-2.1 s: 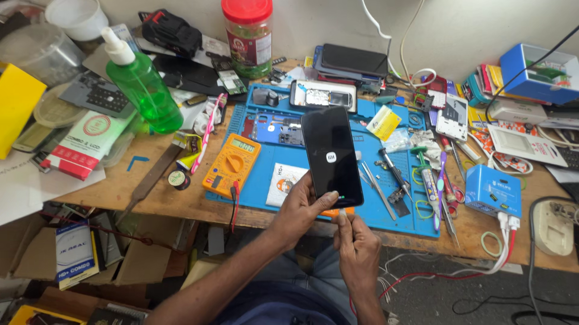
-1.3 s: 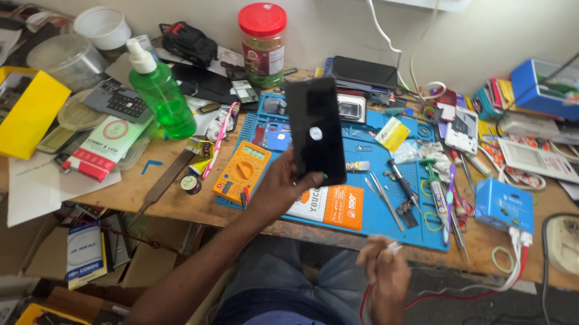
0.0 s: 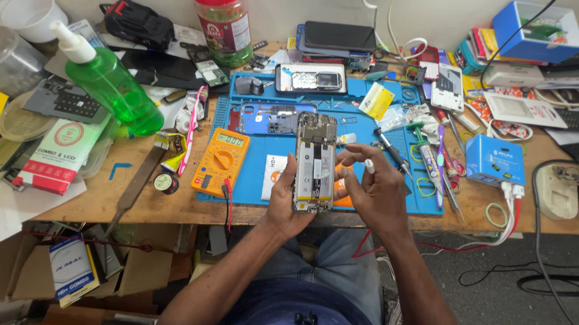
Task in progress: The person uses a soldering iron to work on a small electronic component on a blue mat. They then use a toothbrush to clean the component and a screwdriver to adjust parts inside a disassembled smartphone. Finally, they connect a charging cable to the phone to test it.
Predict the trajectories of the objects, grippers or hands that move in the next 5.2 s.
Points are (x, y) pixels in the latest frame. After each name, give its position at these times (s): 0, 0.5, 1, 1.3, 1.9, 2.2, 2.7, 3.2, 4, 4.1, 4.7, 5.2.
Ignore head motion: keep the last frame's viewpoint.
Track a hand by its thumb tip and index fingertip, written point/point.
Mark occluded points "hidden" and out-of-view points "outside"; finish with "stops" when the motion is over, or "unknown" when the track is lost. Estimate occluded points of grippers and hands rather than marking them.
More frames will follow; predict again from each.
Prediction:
black smartphone with exposed back: (316, 163) (316, 165) (307, 161) (307, 159) (309, 162) (312, 164) (310, 159) (310, 155) (340, 148) (343, 145) (339, 154) (341, 154)
red charging cable with white plug: (369, 167) (361, 148) (391, 172) (394, 177) (359, 171) (352, 146) (335, 210) (328, 213) (374, 171) (376, 170) (377, 173) (381, 176)
left hand: (288, 154)/(330, 147) (285, 156)/(328, 151) (279, 152)/(319, 141) (280, 152)/(320, 142) (283, 152)/(322, 142) (288, 155)/(326, 146) (283, 155)/(326, 148) (287, 152)/(330, 147) (317, 164)/(314, 130) (325, 168)/(325, 141) (323, 176)/(324, 155) (324, 177)/(325, 156)
right hand: (347, 173)/(353, 147) (342, 158)/(344, 129) (358, 177)/(361, 165) (357, 184)/(361, 171) (339, 178)/(341, 150) (335, 156)/(337, 126) (343, 205)/(328, 190) (339, 207)/(327, 191) (356, 178)/(355, 168) (358, 178)/(358, 167) (357, 182)/(356, 181) (358, 186)/(361, 187)

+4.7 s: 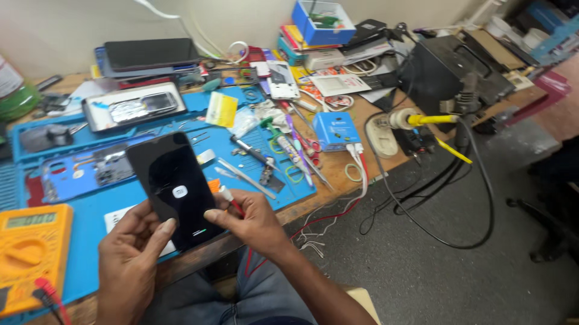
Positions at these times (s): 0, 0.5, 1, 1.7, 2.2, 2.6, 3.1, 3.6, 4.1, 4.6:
black smartphone with exposed back: (179, 191) (182, 191) (183, 193) (174, 193) (118, 244) (117, 240) (120, 240) (119, 240) (126, 237) (120, 239)
red charging cable with white plug: (227, 195) (232, 197) (233, 199) (228, 199) (197, 221) (147, 199) (140, 204) (147, 193) (147, 192) (162, 199)
left hand: (169, 223)/(164, 198) (171, 225)/(166, 199) (172, 229)/(161, 197) (163, 230)/(152, 198) (71, 237)/(149, 202) (73, 233)/(137, 218) (81, 232)/(140, 214) (69, 234)/(145, 208) (82, 229)/(149, 211) (66, 234)/(149, 206)
right hand: (209, 215)/(210, 212) (211, 218)/(217, 216) (209, 220)/(203, 205) (202, 220)/(197, 207) (167, 238)/(162, 213) (136, 211)/(115, 189) (140, 210)/(106, 186) (146, 207)/(120, 181) (144, 208)/(113, 176) (155, 209)/(138, 194)

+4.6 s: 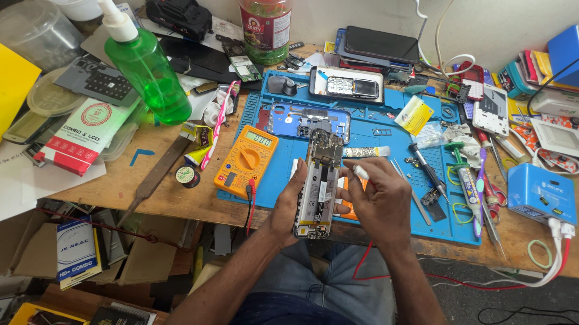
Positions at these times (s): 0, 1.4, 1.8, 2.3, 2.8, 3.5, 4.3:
black smartphone with exposed back: (318, 185) (318, 182) (322, 189) (368, 162) (345, 155) (303, 167) (304, 161)
red charging cable with white plug: (361, 172) (327, 187) (366, 196) (407, 180) (395, 212) (356, 231) (340, 224)
left hand: (295, 163)/(345, 173) (300, 165)/(335, 170) (315, 169)/(328, 152) (345, 196)/(350, 174) (334, 190)/(338, 165) (268, 158)/(316, 145) (273, 156)/(318, 143)
right hand: (350, 178)/(347, 160) (335, 190)/(334, 161) (345, 193)/(348, 171) (376, 183)/(375, 178) (357, 213)/(367, 197) (339, 216)/(338, 197) (342, 217)/(329, 194)

